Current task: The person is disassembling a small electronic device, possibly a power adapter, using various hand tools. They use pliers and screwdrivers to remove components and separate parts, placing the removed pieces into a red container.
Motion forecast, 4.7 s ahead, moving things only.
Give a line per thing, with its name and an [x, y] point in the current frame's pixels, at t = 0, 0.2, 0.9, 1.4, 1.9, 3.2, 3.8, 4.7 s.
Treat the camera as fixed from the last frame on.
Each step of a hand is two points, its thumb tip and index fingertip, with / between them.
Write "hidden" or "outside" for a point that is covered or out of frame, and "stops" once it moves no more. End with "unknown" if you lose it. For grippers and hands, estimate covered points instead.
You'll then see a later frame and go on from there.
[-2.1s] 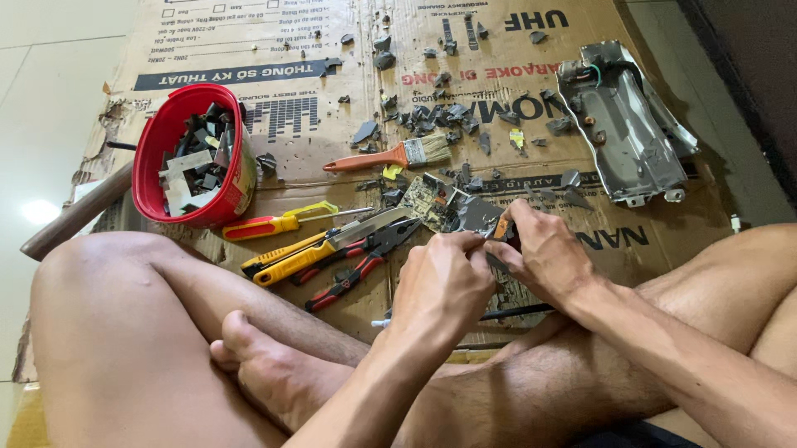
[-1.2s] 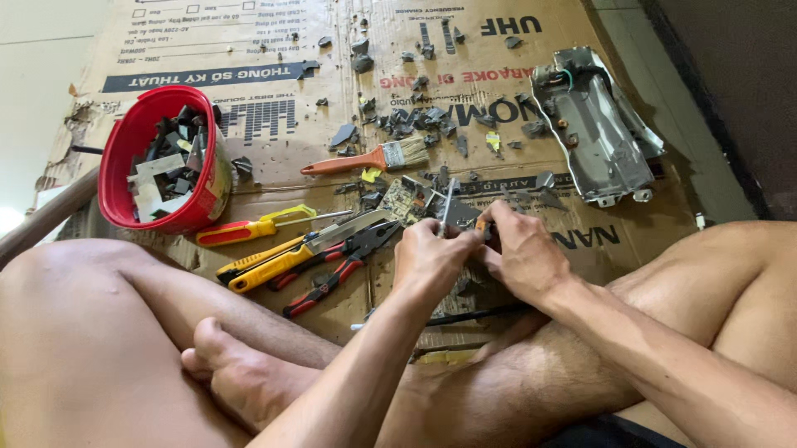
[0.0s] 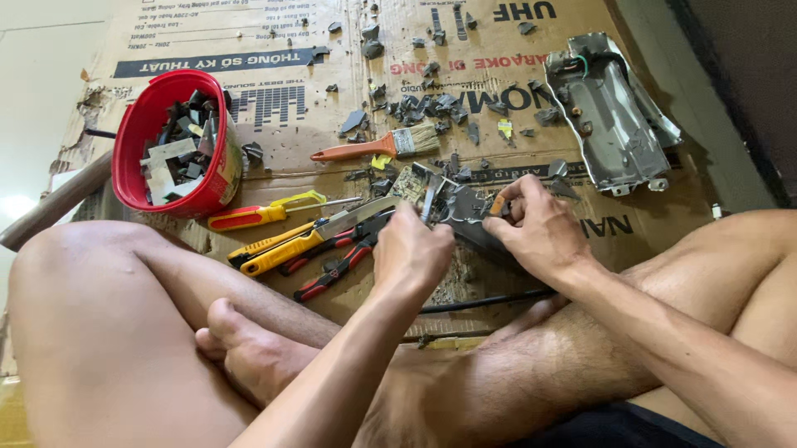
flat screwdriver with amber handle: [425, 214] [450, 226] [463, 223] [467, 229] [467, 223] [426, 239] [433, 220] [470, 224]
small black transformer: [498, 208] [498, 207] [494, 208] [494, 208] [494, 208] [497, 197] [471, 232] [490, 204]
strip of yellow tape: hidden hidden hidden hidden hidden [498, 189] [471, 228] [489, 199]
left hand: [434, 225]/[425, 223] [450, 230]/[452, 234] [454, 226]/[460, 221] [459, 235]/[466, 230] [457, 224]/[465, 220] [445, 236]/[448, 262] [462, 235]/[462, 226] [460, 234]/[471, 225]
right hand: [493, 224]/[505, 200] [495, 226]/[504, 201] [497, 224]/[495, 196] [494, 225]/[495, 195] [497, 224]/[495, 198] [483, 221]/[507, 185] [462, 216]/[463, 211] [488, 218]/[495, 197]

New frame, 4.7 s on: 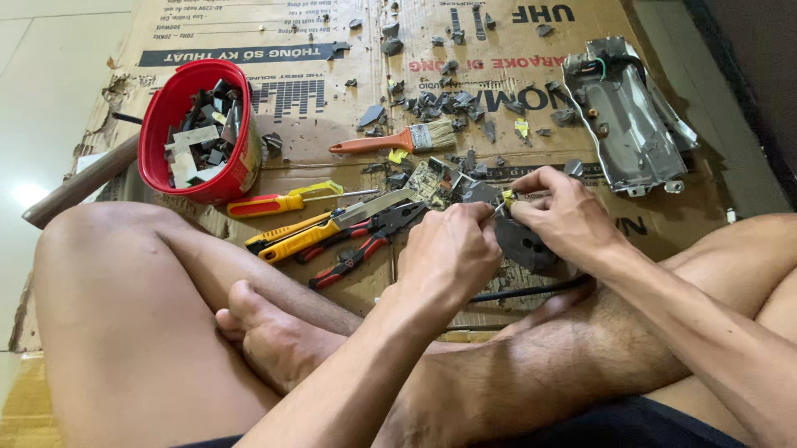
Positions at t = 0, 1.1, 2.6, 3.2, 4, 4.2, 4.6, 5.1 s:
flat screwdriver with amber handle: [491, 215] [477, 203] [437, 231] [429, 254] [434, 247] [436, 246] [428, 236] [431, 240]
small black transformer: [508, 199] [506, 194] [465, 247] [454, 230] [452, 227] [454, 227] [455, 241] [463, 238]
strip of yellow tape: [508, 194] [503, 190] [471, 238] [488, 214] [479, 216] [482, 215] hidden hidden
left hand: [482, 224]/[492, 217] [492, 207]/[482, 224] [465, 227]/[464, 244] [442, 207]/[456, 232] [443, 221]/[459, 229] [447, 217]/[462, 227] [459, 218]/[468, 233] [461, 214]/[454, 230]
right hand: [506, 212]/[513, 192] [500, 208]/[510, 188] [473, 231]/[465, 239] [505, 206]/[496, 212] [508, 213]/[506, 217] [511, 211]/[504, 214] [461, 232]/[454, 256] [477, 225]/[488, 263]

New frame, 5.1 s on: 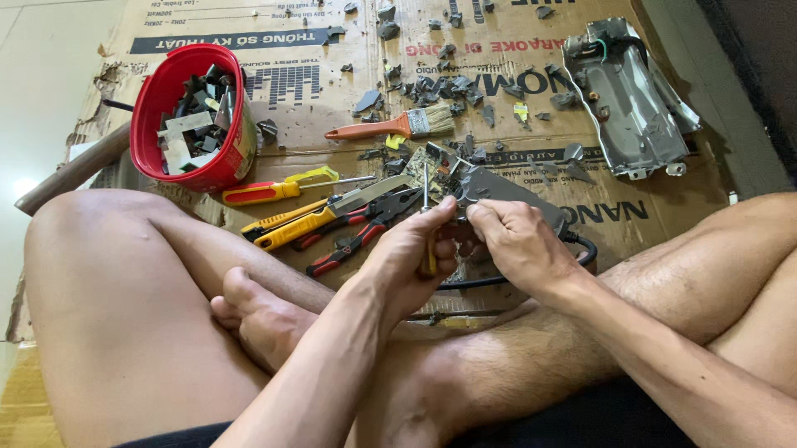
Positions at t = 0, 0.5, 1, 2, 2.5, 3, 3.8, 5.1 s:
small black transformer: [460, 221] [459, 219] [445, 217] [508, 193] [505, 193] [507, 192] hidden hidden
strip of yellow tape: hidden hidden [541, 157] [511, 155] stops
left hand: [457, 197]/[450, 214] [462, 207]/[447, 232] [450, 194]/[447, 215] [495, 209]/[493, 229] [495, 228]/[497, 241] [491, 232]/[496, 242] [519, 198]/[511, 215] [510, 180]/[499, 208]
right hand: [474, 208]/[485, 246] [471, 206]/[474, 240] [534, 162]/[521, 164] [501, 214]/[507, 189] [501, 217]/[509, 188] [500, 219]/[507, 192] [508, 212]/[519, 192] [508, 208]/[515, 190]

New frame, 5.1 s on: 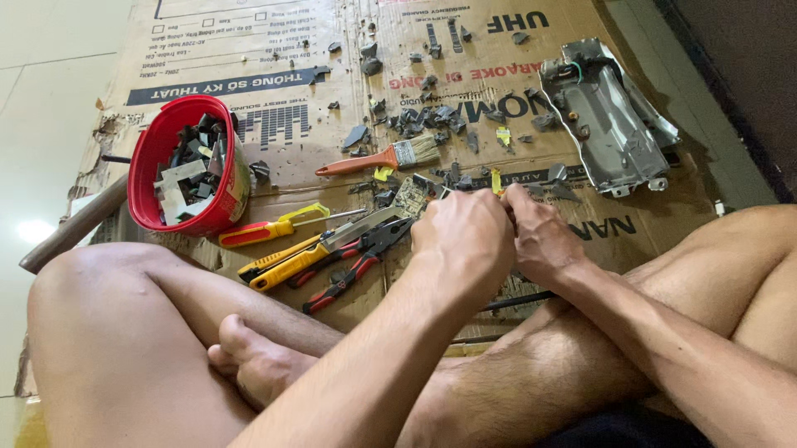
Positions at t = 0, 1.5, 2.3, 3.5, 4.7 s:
flat screwdriver with amber handle: hidden hidden [465, 236] [440, 240] [429, 248]
small black transformer: hidden [488, 221] [483, 227] [479, 221] [455, 264]
left hand: [491, 214]/[483, 239] [460, 243]/[468, 253] [459, 256]/[458, 266] [457, 237]/[448, 246] [448, 249]/[452, 263]
right hand: [495, 235]/[501, 216] [492, 238]/[490, 208] [484, 246]/[486, 226] [471, 234]/[484, 219] [488, 224]/[487, 216]

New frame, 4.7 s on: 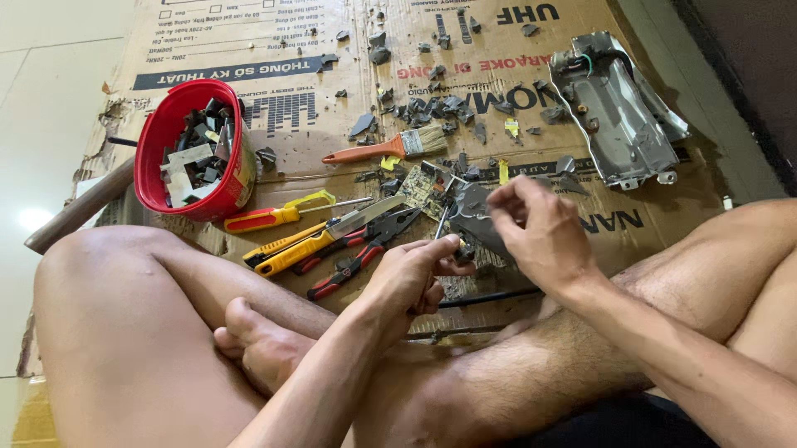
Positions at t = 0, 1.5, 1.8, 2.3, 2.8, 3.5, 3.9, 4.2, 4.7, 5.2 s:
flat screwdriver with amber handle: [437, 234] [457, 248] [476, 207] hidden hidden [474, 193] [466, 190] [449, 196] [477, 185] [444, 195]
small black transformer: [463, 250] [476, 220] [515, 209] [505, 208] [512, 206] [501, 213] [495, 214] [493, 211] [503, 218] [486, 208]
left hand: [457, 234]/[460, 250] [460, 214]/[489, 223] [469, 230]/[475, 224] [485, 248]/[500, 245] [500, 229]/[500, 226] [502, 210]/[485, 210] [492, 207]/[475, 208] [474, 202]/[469, 214] [488, 215]/[482, 226] [462, 209]/[455, 223]
right hand: [497, 211]/[495, 203] [460, 242]/[470, 219] [492, 225]/[507, 209] [500, 224]/[505, 208] [503, 217]/[504, 208] [487, 233]/[494, 223] [484, 229]/[495, 214] [480, 231]/[498, 213] [485, 233]/[497, 223] [477, 217]/[492, 211]

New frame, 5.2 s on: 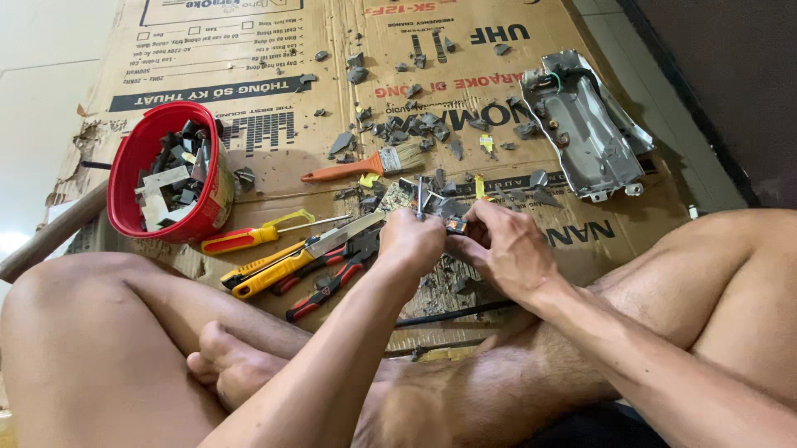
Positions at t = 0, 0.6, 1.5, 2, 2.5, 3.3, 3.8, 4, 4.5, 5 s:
flat screwdriver with amber handle: [420, 212] [404, 217] [428, 216] [429, 211] [424, 206] [420, 216] [350, 215] [336, 208] [382, 243] [369, 273]
small black transformer: [460, 224] [446, 229] [464, 233] [455, 247] [454, 243] [462, 245] [473, 228] [472, 229] [487, 210] [484, 235]
small copper coil: hidden hidden hidden hidden hidden [448, 244] [415, 230] [401, 224] [363, 209] [363, 209]
left hand: [437, 225]/[432, 239] [425, 230]/[429, 237] [456, 236]/[455, 237] [443, 238]/[448, 250] [438, 237]/[438, 246] [440, 239]/[445, 247] [390, 243]/[387, 234] [369, 232]/[367, 213] [379, 252]/[382, 254] [344, 261]/[328, 241]
right hand: [451, 233]/[466, 227] [452, 229]/[467, 216] [472, 215]/[457, 222] [457, 222]/[451, 244] [459, 221]/[453, 243] [451, 239]/[453, 237] [477, 220]/[468, 207] [486, 237]/[466, 207] [487, 207]/[493, 197] [475, 218]/[476, 228]

